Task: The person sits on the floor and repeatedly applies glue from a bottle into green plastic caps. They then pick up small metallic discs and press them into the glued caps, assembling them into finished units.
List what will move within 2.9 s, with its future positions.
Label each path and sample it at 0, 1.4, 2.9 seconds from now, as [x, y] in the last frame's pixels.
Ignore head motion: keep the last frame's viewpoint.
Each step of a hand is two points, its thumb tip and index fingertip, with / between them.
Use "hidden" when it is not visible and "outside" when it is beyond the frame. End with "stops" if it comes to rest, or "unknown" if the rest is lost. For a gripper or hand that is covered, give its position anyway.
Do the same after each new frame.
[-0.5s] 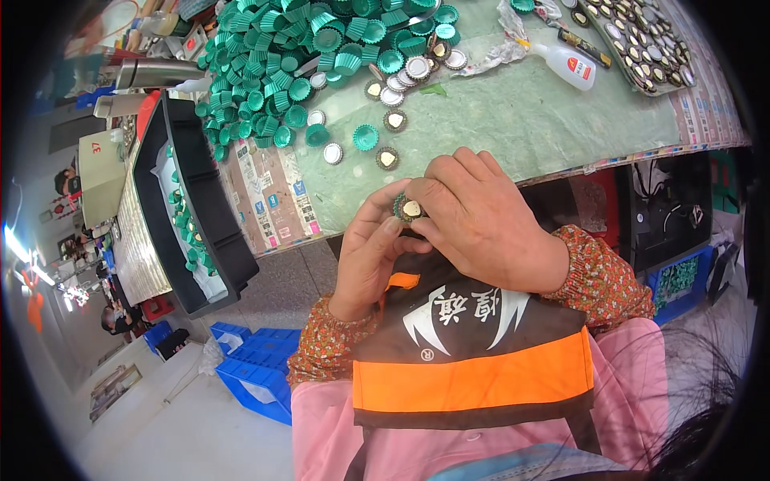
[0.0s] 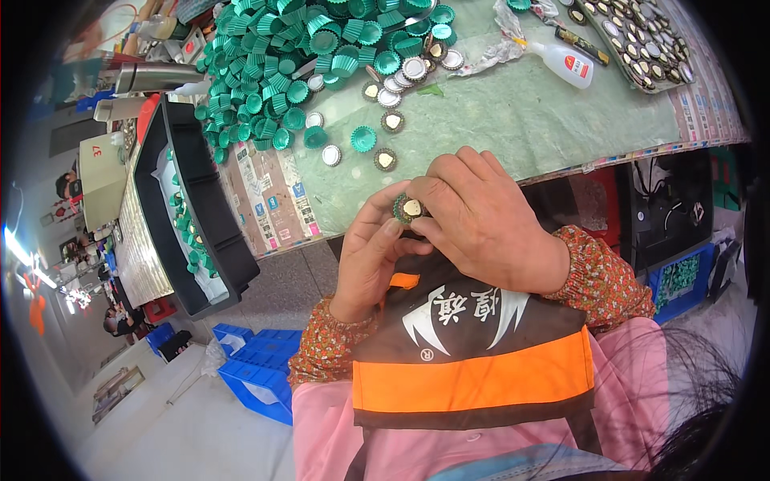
small metallic disc with cream heart: [411, 208] [415, 224] hidden
left hand: [397, 219]/[406, 186] [414, 226]/[413, 205] [197, 218]/[204, 190]
right hand: [431, 223]/[417, 191] [428, 227]/[438, 212] [575, 74]/[575, 37]

